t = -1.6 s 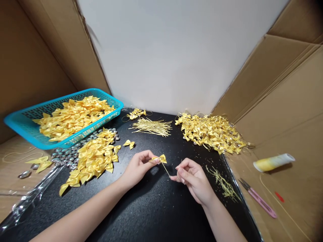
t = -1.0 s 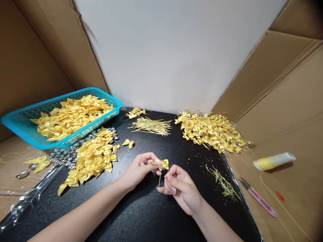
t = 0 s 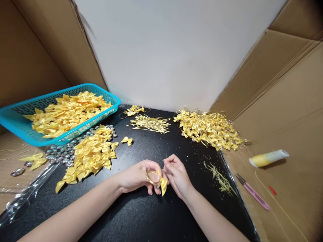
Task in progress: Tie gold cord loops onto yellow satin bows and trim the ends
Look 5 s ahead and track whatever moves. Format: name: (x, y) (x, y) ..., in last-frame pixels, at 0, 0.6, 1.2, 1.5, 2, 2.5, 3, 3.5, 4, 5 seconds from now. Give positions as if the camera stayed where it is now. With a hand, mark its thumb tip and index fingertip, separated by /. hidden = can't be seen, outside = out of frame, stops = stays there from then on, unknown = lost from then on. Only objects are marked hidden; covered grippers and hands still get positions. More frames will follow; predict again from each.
yellow satin bow with silver bell: (163, 184) (166, 180) (159, 161) (160, 162) stops
thin gold cord: (153, 175) (171, 168) (155, 159) (155, 160) (155, 159) (152, 158) stops
left hand: (162, 179)/(159, 180) (168, 177)/(165, 180) (161, 161)/(157, 163) (162, 162)/(157, 165) (162, 162)/(159, 164) stops
right hand: (165, 161)/(168, 165) (178, 151)/(179, 154) (165, 171)/(164, 182) (165, 169)/(166, 180) (166, 168)/(166, 179) (166, 168)/(164, 177) (165, 166)/(163, 174) (165, 167)/(164, 176) (167, 167)/(165, 177) (167, 166)/(162, 172)

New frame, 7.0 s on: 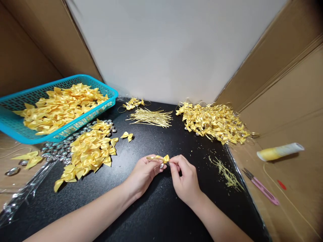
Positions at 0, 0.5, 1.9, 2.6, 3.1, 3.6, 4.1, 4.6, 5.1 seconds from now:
yellow satin bow with silver bell: (165, 159) (165, 159) (164, 156) (165, 160) (161, 154) (160, 153) (167, 170) (168, 165) (165, 157)
thin gold cord: (154, 157) (154, 157) (155, 151) (165, 159) (169, 159) (178, 154) (179, 168) (180, 162) (164, 145)
left hand: (165, 162)/(163, 162) (165, 161)/(163, 162) (163, 156)/(161, 159) (165, 161)/(163, 165) (162, 153)/(158, 158) (161, 152)/(157, 157) (168, 169)/(167, 162) (170, 165)/(168, 168) (169, 163)/(167, 157)
right hand: (173, 164)/(169, 169) (174, 161)/(169, 167) (172, 163)/(169, 168) (171, 161)/(168, 166) (181, 160)/(179, 162) (202, 158)/(203, 154) (200, 151)/(197, 148) (202, 156)/(197, 154) (173, 166)/(168, 162)

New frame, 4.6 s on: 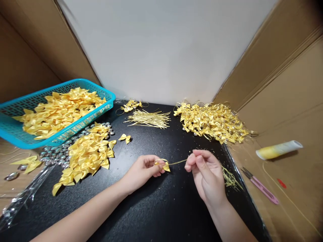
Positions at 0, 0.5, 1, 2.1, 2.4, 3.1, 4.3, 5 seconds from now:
yellow satin bow with silver bell: (165, 166) (162, 159) (164, 161) (164, 160) (164, 160) (165, 158) (167, 161) (165, 158)
thin gold cord: (176, 163) (161, 147) (162, 148) (164, 150) (162, 146) (159, 148) (161, 152) (160, 152)
left hand: (167, 166)/(166, 169) (166, 165)/(164, 158) (163, 162)/(165, 162) (162, 166)/(165, 162) (162, 164)/(164, 161) (160, 163)/(159, 164) (160, 166)/(161, 168) (162, 161)/(158, 160)
right hand: (197, 156)/(192, 155) (170, 167)/(165, 164) (168, 168)/(167, 172) (168, 167)/(166, 172) (167, 166)/(165, 171) stops

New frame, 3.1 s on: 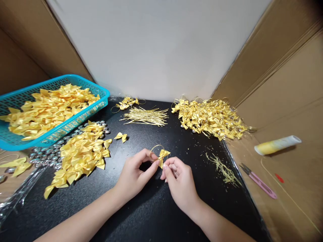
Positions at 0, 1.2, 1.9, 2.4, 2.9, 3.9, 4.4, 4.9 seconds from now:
thin gold cord: (157, 146) (159, 151) (157, 150) (157, 150) (165, 164) (166, 166) (174, 157) (172, 155)
left hand: (158, 162)/(156, 163) (158, 164)/(158, 167) (160, 160)/(156, 158) (160, 159)/(158, 158) (158, 157)/(152, 154) (161, 161)/(152, 159) (160, 162)/(154, 161) (161, 162)/(160, 164)
right hand: (164, 165)/(164, 170) (162, 163)/(162, 169) (165, 163)/(163, 168) (165, 163)/(164, 168) (179, 162)/(175, 172) (178, 161)/(175, 165) (191, 156)/(193, 156) (188, 151)/(188, 150)

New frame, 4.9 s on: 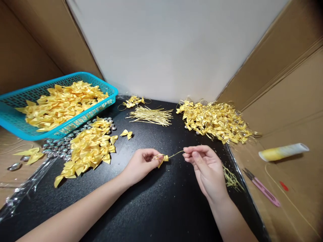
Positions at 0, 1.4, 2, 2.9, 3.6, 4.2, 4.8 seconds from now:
yellow satin bow with silver bell: (164, 159) (168, 164) (167, 165) (165, 168) (167, 167) (165, 158) (160, 172)
thin gold cord: (176, 154) (173, 156) (170, 160) (169, 160) (169, 163) (167, 159) (168, 161)
left hand: (165, 161)/(163, 163) (175, 160)/(169, 174) (172, 163)/(174, 162) (168, 159)/(169, 158) (169, 162)/(170, 168) (167, 161)/(169, 169) (166, 162)/(169, 174)
right hand: (192, 151)/(192, 150) (185, 157)/(183, 158) (172, 159)/(170, 160) (172, 159)/(170, 161) (171, 158)/(167, 155) (169, 161)/(171, 164) (172, 156)/(172, 161)

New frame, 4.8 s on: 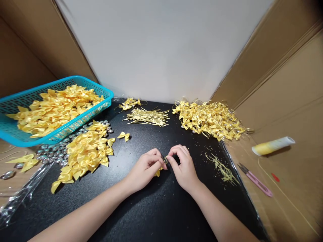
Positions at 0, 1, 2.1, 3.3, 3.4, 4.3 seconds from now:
thin gold cord: (166, 160) (162, 168) (164, 163) (167, 156) stops
left hand: (164, 161)/(167, 173) (161, 169)/(154, 179) (165, 160)/(166, 171) (164, 157)/(166, 157) (166, 159)/(168, 157) (166, 159)/(167, 157)
right hand: (169, 155)/(170, 160) (165, 162)/(168, 166) (165, 160)/(164, 163) (174, 151)/(173, 154) (174, 151)/(173, 154) (178, 146)/(177, 149)

